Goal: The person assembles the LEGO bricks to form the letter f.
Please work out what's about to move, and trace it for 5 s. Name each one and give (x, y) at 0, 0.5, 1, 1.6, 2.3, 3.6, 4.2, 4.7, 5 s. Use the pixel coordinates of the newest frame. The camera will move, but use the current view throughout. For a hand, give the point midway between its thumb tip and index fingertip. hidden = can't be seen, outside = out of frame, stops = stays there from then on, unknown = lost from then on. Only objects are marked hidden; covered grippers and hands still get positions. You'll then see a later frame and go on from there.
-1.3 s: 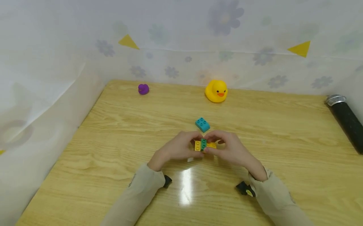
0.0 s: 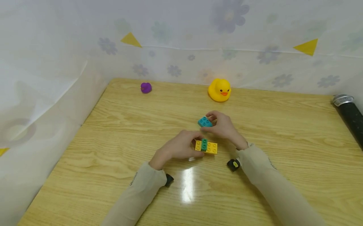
teal LEGO brick: (205, 122) (208, 126) (214, 128) (217, 129) (217, 130) (210, 139) stops
right hand: (206, 123) (210, 127) (216, 130) (219, 131) (220, 131) (212, 140) stops

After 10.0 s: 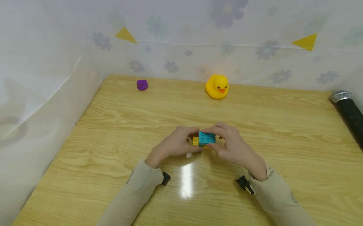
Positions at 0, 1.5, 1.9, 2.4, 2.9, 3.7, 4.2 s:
teal LEGO brick: (207, 137) (204, 124) (206, 121) (205, 126) (205, 130) (207, 129) (208, 129)
yellow, green and red LEGO assembly: (198, 144) (202, 138) (204, 136) (204, 140) stops
left hand: (205, 144) (204, 133) (200, 131) (201, 138) (199, 141) (198, 139) (199, 136)
right hand: (206, 139) (209, 132) (212, 129) (212, 135) (211, 137) (214, 136) (214, 137)

